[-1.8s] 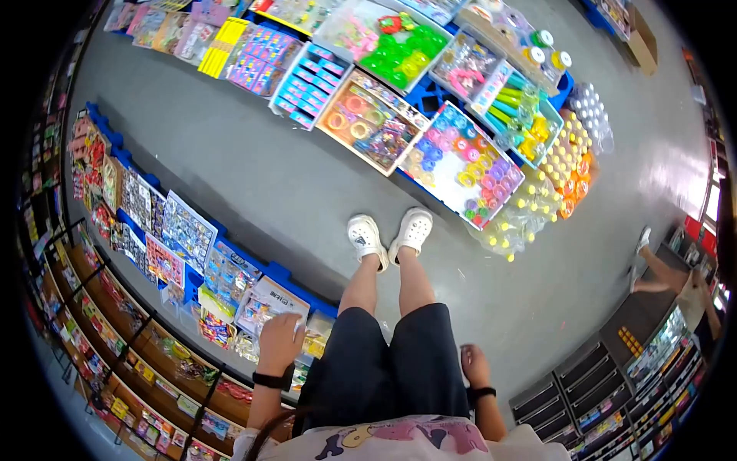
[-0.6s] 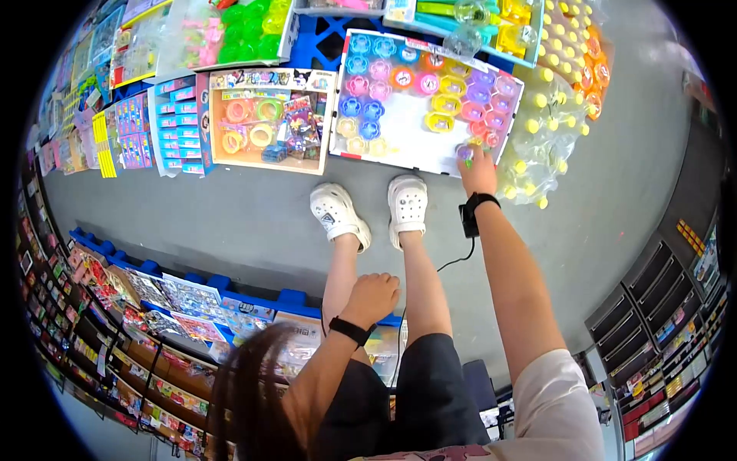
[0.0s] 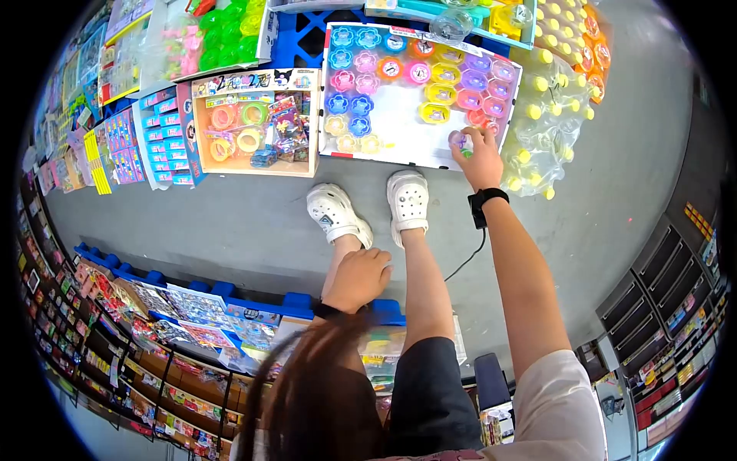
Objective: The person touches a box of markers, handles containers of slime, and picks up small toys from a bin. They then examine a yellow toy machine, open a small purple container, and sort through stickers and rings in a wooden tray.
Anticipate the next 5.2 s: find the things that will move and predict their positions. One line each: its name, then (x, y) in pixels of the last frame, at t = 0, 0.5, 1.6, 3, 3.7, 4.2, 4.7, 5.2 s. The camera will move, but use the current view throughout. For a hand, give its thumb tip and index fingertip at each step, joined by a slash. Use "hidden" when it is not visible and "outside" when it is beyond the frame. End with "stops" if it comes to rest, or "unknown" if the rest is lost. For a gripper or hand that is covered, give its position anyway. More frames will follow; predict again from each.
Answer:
small purple slime container: (461, 143) (459, 159) hidden (457, 167) (459, 175) (448, 182) (439, 189) (430, 195)
purple container lid: hidden hidden (456, 145) (456, 166) hidden hidden hidden (422, 184)
left hand: (389, 269)/(386, 261) (444, 193)/(433, 135) (454, 160)/(464, 142) (452, 171)/(470, 160) (449, 178)/(472, 165) (443, 206)/(456, 197) (440, 214)/(437, 200) (428, 187)/(418, 181)
right hand: (456, 149)/(466, 132) (467, 166)/(458, 144) (454, 214)/(447, 203) (462, 170)/(455, 154) (459, 180)/(452, 164) (453, 215)/(442, 207) (442, 218)/(428, 217) (431, 206)/(422, 188)

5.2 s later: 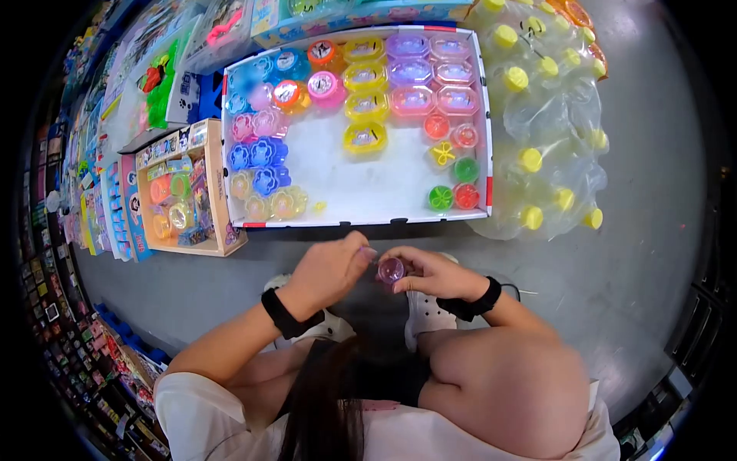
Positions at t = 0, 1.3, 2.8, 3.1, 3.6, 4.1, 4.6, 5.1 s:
small purple slime container: (390, 271) (395, 265) (395, 264) (397, 263) (400, 257) (408, 261) (401, 260) (398, 259)
purple container lid: (366, 254) (384, 264) hidden (385, 262) (379, 256) (389, 258) (376, 249) (317, 273)
left hand: (373, 256)/(362, 250) (388, 285)/(397, 247) unknown
right hand: (392, 288)/(378, 262) (393, 259)/(379, 248) (391, 256)/(380, 253) (395, 255)/(384, 253) (401, 274)/(384, 254) (393, 266)/(387, 260) (403, 255)/(388, 261) (392, 255)/(380, 257)

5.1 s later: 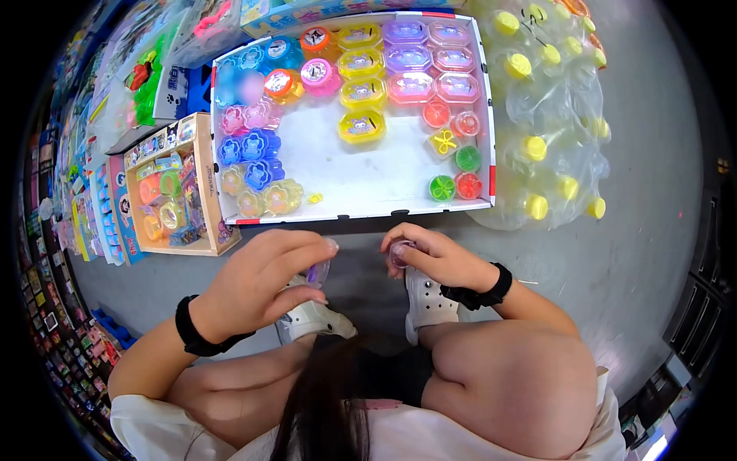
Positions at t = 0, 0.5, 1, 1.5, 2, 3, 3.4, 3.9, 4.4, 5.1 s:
small purple slime container: (400, 252) (392, 246) (392, 249) (395, 248) (394, 253) (413, 221) (429, 207) (432, 200) (431, 202) (425, 207)
purple container lid: (317, 272) (356, 248) (383, 247) (388, 244) (387, 249) (415, 205) (427, 192) (415, 197) stops
left hand: (319, 300)/(330, 250) (353, 277)/(374, 226) (379, 273)/(403, 226) (380, 275)/(408, 224) (372, 274)/(408, 230) (394, 241)/(420, 189) (421, 234)/(432, 173) (424, 226)/(431, 174) (421, 234)/(429, 175) (422, 233)/(427, 183)
right hand: (394, 249)/(381, 251) (389, 253)/(371, 241) (395, 263)/(369, 238) (399, 261)/(374, 239) (397, 265)/(377, 263) (421, 243)/(427, 194) (442, 220)/(443, 170) (431, 222)/(434, 182) (432, 218)/(429, 184) (438, 204)/(416, 200)

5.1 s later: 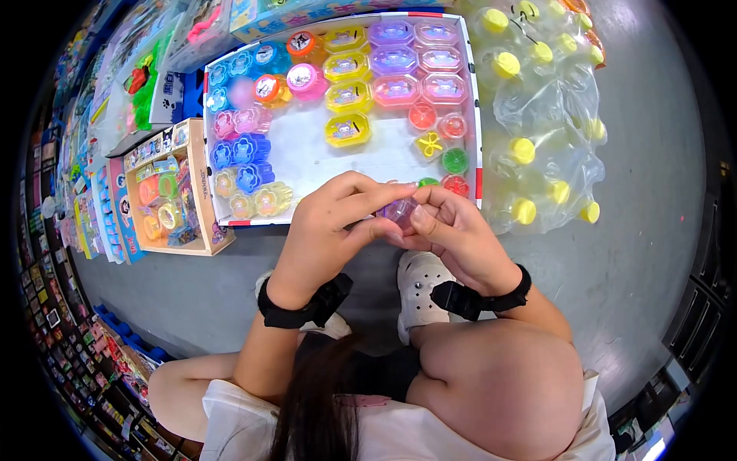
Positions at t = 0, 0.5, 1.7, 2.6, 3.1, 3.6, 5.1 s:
small purple slime container: (402, 213) (399, 207) (401, 212) (397, 152) (399, 152) (409, 168) (411, 168)
purple container lid: (393, 209) (400, 192) (400, 202) (397, 148) (400, 149) (409, 166) (409, 167)
left hand: (399, 239)/(404, 188) (401, 228)/(404, 173) (402, 230)/(394, 192) (399, 165)/(397, 137) (400, 165)/(402, 132) (404, 179)/(402, 152) (140, 293)/(135, 277)
right hand: (414, 211)/(395, 205) (421, 195)/(395, 200) (418, 225)/(408, 192) (512, 252)/(527, 258) (525, 233)/(535, 233) (558, 217)/(565, 214) (437, 232)/(424, 202)

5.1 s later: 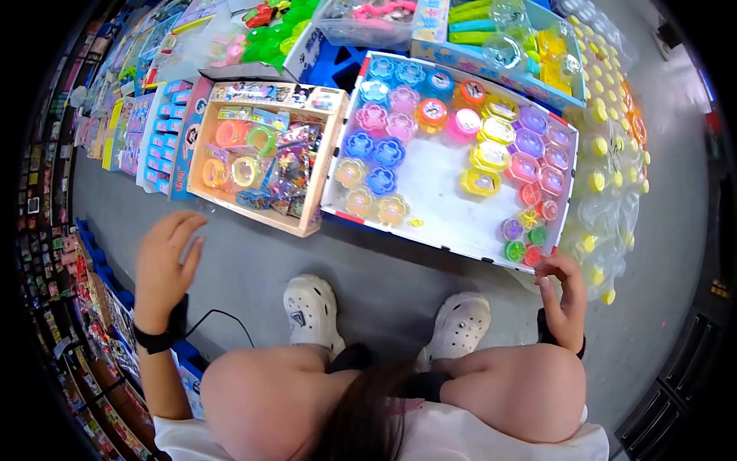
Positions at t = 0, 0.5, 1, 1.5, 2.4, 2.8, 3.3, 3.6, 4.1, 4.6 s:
left hand: (198, 242)/(201, 221) (224, 215)/(225, 197) (265, 182)/(262, 141) (290, 170)/(281, 126) (292, 168)/(296, 150) (290, 177)/(292, 150) (227, 153)/(228, 140) (226, 151)/(227, 142) (231, 148)/(232, 138) (233, 205)/(231, 195)
right hand: (541, 283)/(544, 260) (534, 250)/(529, 240) (441, 229)/(432, 223) (359, 226)/(349, 220) (368, 213)/(357, 208) (367, 215)/(356, 208) (366, 217)/(356, 210) (366, 220)/(356, 214) (368, 221)/(357, 214) (372, 217)/(361, 210)

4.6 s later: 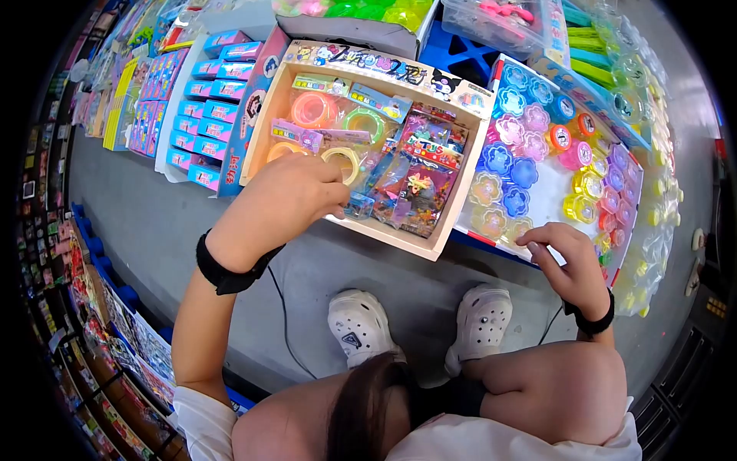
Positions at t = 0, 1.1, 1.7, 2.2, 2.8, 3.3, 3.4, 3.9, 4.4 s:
purple packet of colorful small pieces: (420, 179) (420, 179) (412, 187) (420, 183) (421, 188) (421, 191) stops
blue-topped packet of colorful small pieces: (364, 198) (364, 198) (378, 181) (385, 186) (389, 181) (393, 177) (397, 175) hidden hidden
left hand: (338, 215)/(336, 202) (334, 218)/(334, 203) (369, 201)/(373, 176) (374, 187)/(370, 178) (381, 206)/(376, 199) (392, 192)/(386, 163) (393, 192)/(385, 158) (396, 203)/(387, 166) (400, 209)/(382, 190)
right hand: (535, 249)/(526, 242) (479, 201)/(467, 162) (430, 189)/(390, 170) (442, 151)/(416, 139) (439, 160)/(417, 139) (440, 175)/(415, 132) (433, 179)/(407, 136) (429, 202)/(393, 155) (432, 207)/(394, 153)

